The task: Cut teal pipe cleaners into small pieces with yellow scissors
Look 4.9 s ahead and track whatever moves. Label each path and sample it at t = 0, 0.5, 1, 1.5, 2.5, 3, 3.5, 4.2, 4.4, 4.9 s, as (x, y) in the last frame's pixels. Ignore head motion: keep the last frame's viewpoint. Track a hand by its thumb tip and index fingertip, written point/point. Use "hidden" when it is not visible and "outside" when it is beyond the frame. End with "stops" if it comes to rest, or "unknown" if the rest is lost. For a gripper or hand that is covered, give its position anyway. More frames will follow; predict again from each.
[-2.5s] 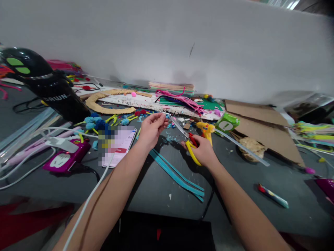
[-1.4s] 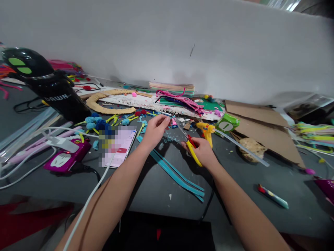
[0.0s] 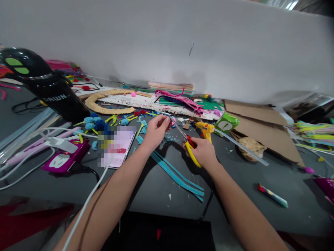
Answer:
short teal pipe cleaner piece: (170, 119) (170, 119) (153, 132) hidden hidden hidden hidden hidden hidden hidden
short teal pipe cleaner piece: hidden hidden hidden (166, 126) (165, 118) (164, 121) (167, 114) stops
left hand: (172, 118)/(172, 123) (170, 118)/(170, 123) (151, 128)/(152, 129) (164, 126)/(165, 125) (166, 119)/(166, 117) (168, 117)/(164, 120) (169, 117)/(167, 115) (166, 113)/(166, 119) stops

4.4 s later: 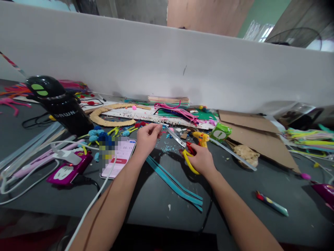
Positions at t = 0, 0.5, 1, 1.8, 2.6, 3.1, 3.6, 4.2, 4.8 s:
left hand: (163, 126)/(163, 130) (163, 126)/(163, 132) (162, 126)/(162, 132) (162, 127)/(163, 132) (163, 127)/(162, 133) (163, 127)/(162, 133) (162, 127)/(162, 134) (163, 127)/(161, 133) (163, 128)/(159, 136)

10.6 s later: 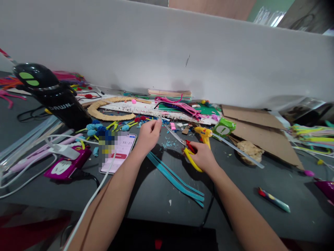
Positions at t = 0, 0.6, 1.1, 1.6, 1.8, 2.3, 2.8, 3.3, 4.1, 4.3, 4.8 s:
short teal pipe cleaner piece: (162, 122) (162, 122) (162, 122) (162, 122) (161, 121) (153, 136) hidden hidden hidden hidden hidden
left hand: (162, 120)/(157, 133) (162, 121)/(157, 132) (162, 120)/(158, 132) (163, 121)/(158, 132) (159, 120)/(155, 132) (154, 128)/(149, 134) (169, 131)/(167, 132) (168, 127)/(167, 128) (166, 124)/(162, 133) (166, 121)/(161, 132) (169, 126)/(166, 124)

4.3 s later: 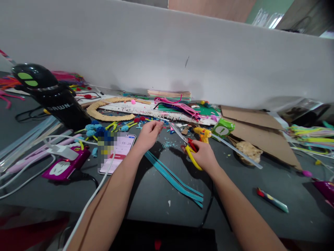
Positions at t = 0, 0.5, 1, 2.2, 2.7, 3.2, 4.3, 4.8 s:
left hand: (165, 122)/(160, 132) (168, 127)/(165, 124) (167, 124)/(166, 127) stops

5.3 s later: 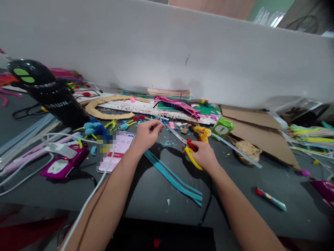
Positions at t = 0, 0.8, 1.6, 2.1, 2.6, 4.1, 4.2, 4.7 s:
left hand: (162, 125)/(163, 129) (161, 124)/(157, 132) (162, 123)/(157, 132) (162, 123)/(158, 132) (162, 123)/(157, 132) (163, 125)/(163, 129) stops

